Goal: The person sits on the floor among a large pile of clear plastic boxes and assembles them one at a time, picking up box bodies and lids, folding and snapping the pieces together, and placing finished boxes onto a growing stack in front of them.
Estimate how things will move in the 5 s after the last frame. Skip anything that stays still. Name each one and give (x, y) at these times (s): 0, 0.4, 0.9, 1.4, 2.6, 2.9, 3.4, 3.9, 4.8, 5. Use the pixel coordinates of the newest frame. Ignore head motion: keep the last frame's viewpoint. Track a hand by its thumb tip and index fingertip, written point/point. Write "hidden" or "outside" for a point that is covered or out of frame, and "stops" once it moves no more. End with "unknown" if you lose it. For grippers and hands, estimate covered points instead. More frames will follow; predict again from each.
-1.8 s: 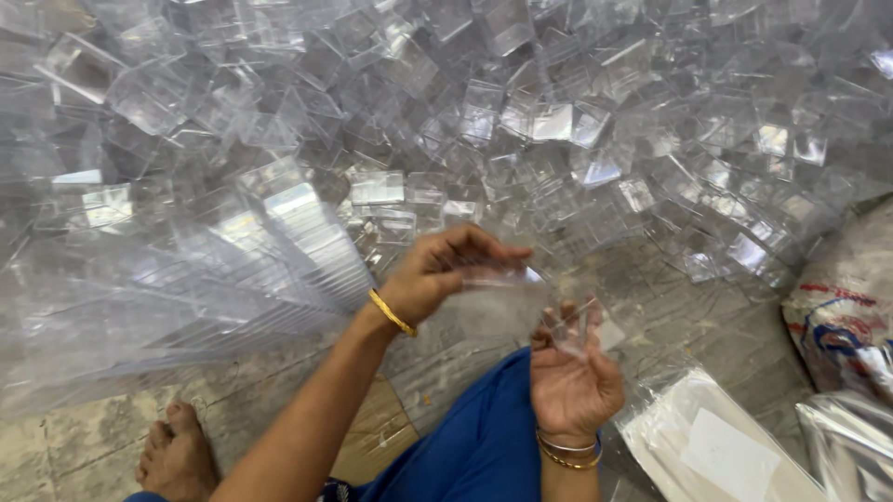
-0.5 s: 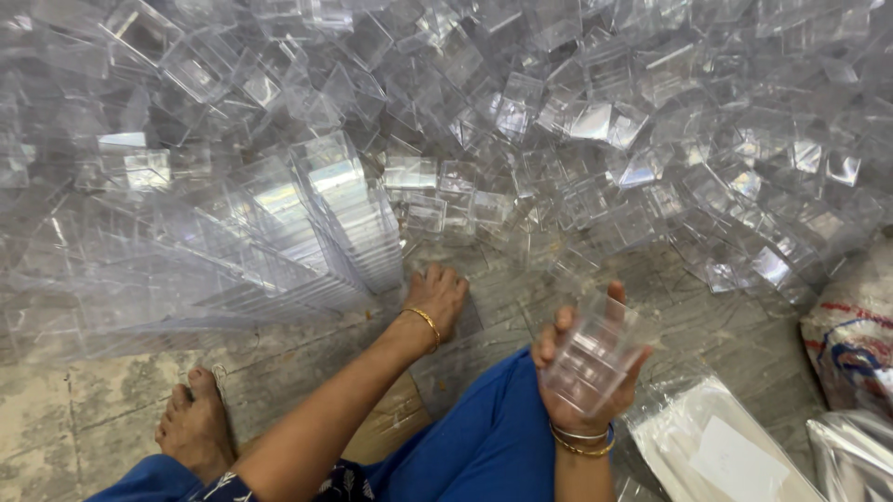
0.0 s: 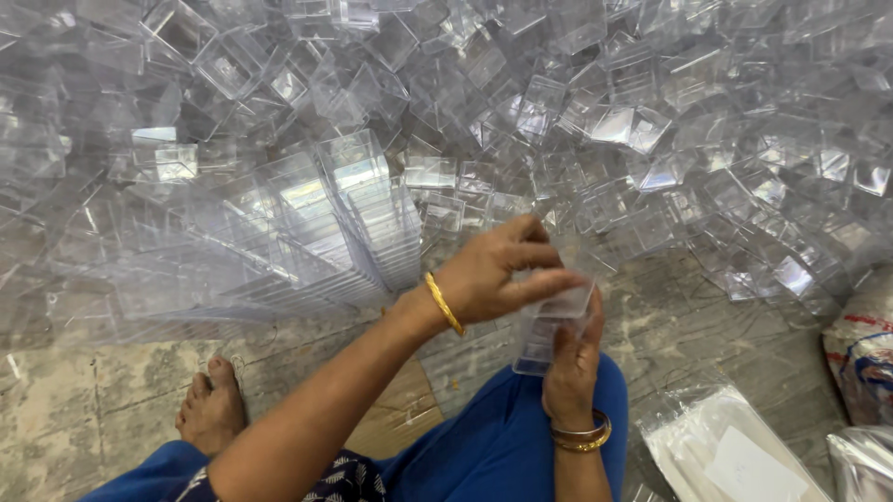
stack of clear plastic boxes: (553, 326) (547, 329) (571, 332) (574, 326) (509, 306) (486, 338) (490, 345) stops
stack of clear plastic boxes: hidden hidden hidden hidden hidden hidden (608, 298) (592, 289) (556, 297) (566, 294)
left hand: (556, 283)/(550, 274) (554, 305)/(557, 293) (541, 250)/(559, 241) (529, 225)/(533, 221) (490, 340)/(496, 283) (472, 323)/(489, 305) (510, 217)/(515, 204) (552, 186)/(567, 176) (534, 273)/(549, 273) (545, 288)/(564, 288)
right hand: (566, 325)/(591, 284) (540, 344)/(589, 293) (606, 345)/(632, 297) (577, 327)/(620, 291) (582, 290)/(620, 257) (564, 294)/(587, 255) (638, 301)/(652, 278) (581, 281)/(593, 274) (544, 307)/(579, 272) (546, 302)/(584, 271)

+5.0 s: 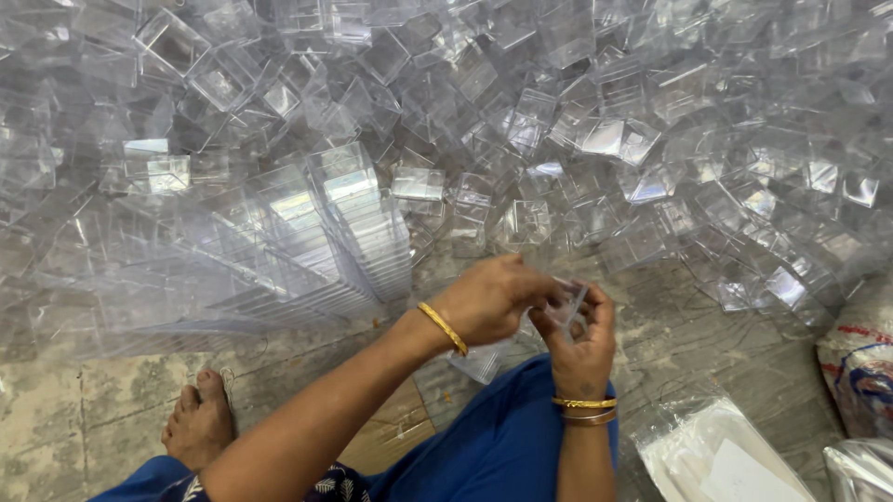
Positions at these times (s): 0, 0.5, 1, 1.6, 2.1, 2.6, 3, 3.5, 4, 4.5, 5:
stack of clear plastic boxes: (561, 304) (562, 326) (479, 352) (452, 311) (463, 319) (607, 343) (595, 323) (562, 313) (580, 316) (549, 320) (512, 315)
left hand: (540, 299)/(558, 298) (503, 233)/(546, 205) (651, 307)/(707, 281) (582, 491)/(584, 488) outside (529, 262)/(532, 256) (598, 253)/(571, 244) (561, 309)/(554, 288) (448, 301)/(474, 278) (558, 290)/(550, 281) (625, 494)/(635, 491)
right hand: (541, 312)/(579, 281) (550, 322)/(609, 292) (443, 324)/(514, 302) (409, 304)/(471, 275) (447, 304)/(498, 284) (620, 354)/(653, 361) (591, 324)/(647, 316) (555, 322)/(615, 291) (593, 320)/(641, 293) (548, 323)/(586, 297) (515, 299)/(544, 274)

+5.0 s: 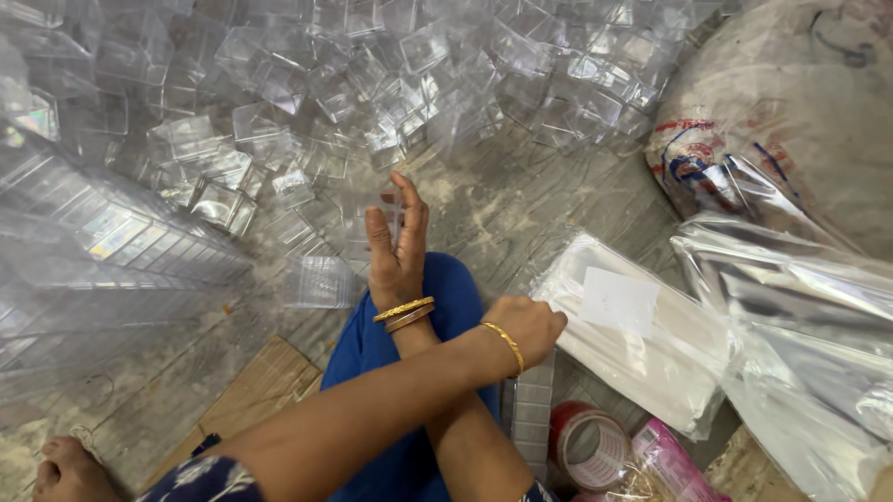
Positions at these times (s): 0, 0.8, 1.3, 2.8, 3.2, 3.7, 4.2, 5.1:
stack of clear plastic boxes: (377, 230) (378, 229) (451, 217) (431, 210) (440, 201) (411, 190) (420, 192) (412, 191)
left hand: (543, 333)/(551, 327) (558, 381)/(576, 375) (371, 110)/(381, 93) (390, 171)/(409, 96) (312, 263)/(361, 220) (371, 153)/(412, 138) (405, 152)/(419, 86) (365, 187)/(413, 177)
right hand: (370, 213)/(394, 178) (375, 209)/(393, 172) (474, 207)/(494, 185) (445, 210)/(459, 153) (458, 202)/(496, 151) (388, 225)/(433, 158) (404, 218)/(446, 159) (408, 221)/(437, 161)

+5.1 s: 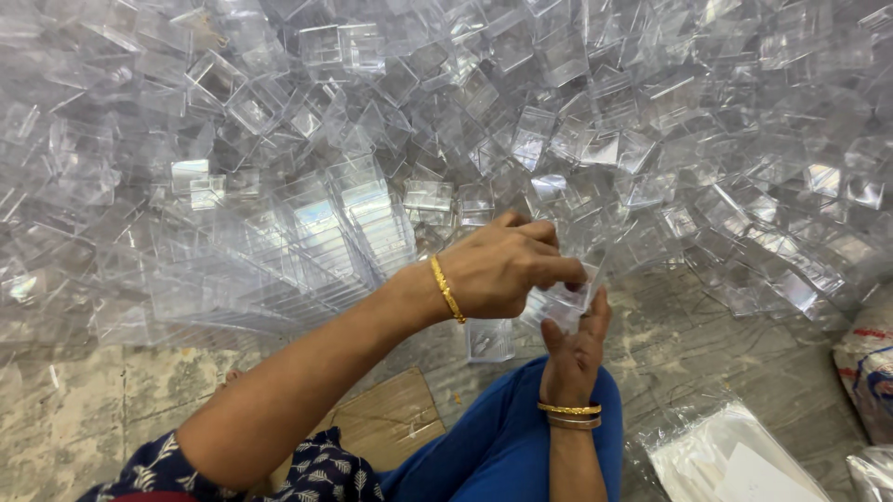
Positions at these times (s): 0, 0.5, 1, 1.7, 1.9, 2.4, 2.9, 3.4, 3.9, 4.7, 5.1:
stack of clear plastic boxes: (564, 298) (547, 306) (508, 315) (522, 303) (531, 313) (528, 313) (300, 390) (278, 342) hidden hidden (208, 374)
clear plastic box: hidden hidden hidden hidden hidden hidden hidden hidden hidden (582, 262) (514, 249)
clear plastic box: hidden hidden hidden hidden hidden hidden hidden hidden hidden (661, 291) (617, 316)
left hand: (531, 280)/(579, 288) (532, 352)/(534, 253) (487, 353)/(483, 277) (509, 344)/(489, 278) (512, 349)/(503, 280) (512, 352)/(559, 298) (262, 487)/(306, 398) (234, 390)/(253, 350) (521, 391)/(534, 365) (565, 292)/(597, 279) (510, 272)/(521, 273)
right hand: (542, 323)/(591, 281) (557, 337)/(579, 285) (512, 366)/(505, 335) (519, 356)/(517, 338) (522, 348)/(521, 335) (521, 346)/(521, 321) (352, 388)/(340, 338) (319, 367)/(326, 319) (710, 329)/(735, 318) (626, 297)/(661, 283) (591, 312)/(636, 301)

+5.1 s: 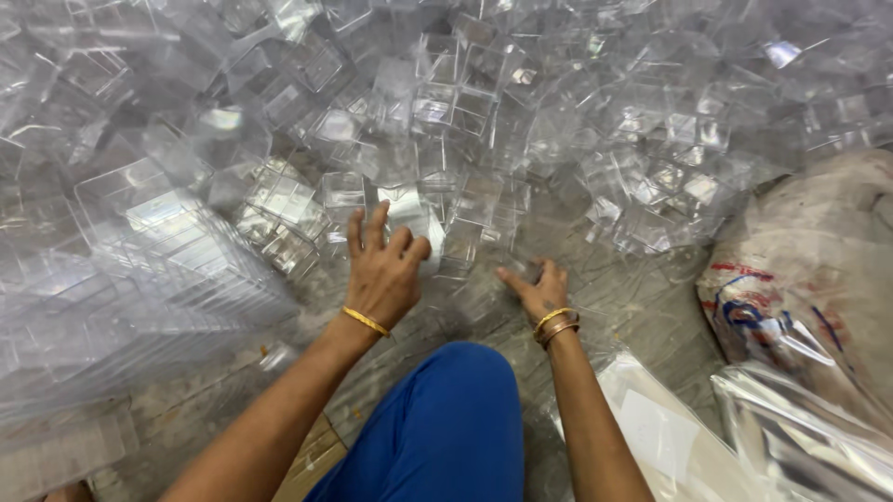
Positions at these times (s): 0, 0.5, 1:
clear plastic box: (410, 227) (460, 213) (469, 295)
clear plastic box: (522, 271) (540, 285) (483, 340)
left hand: (410, 251)/(422, 252) (425, 221)/(423, 218) (424, 287)/(430, 290)
right hand: (497, 272)/(537, 252) (528, 308)/(552, 268) (475, 354)/(501, 296)

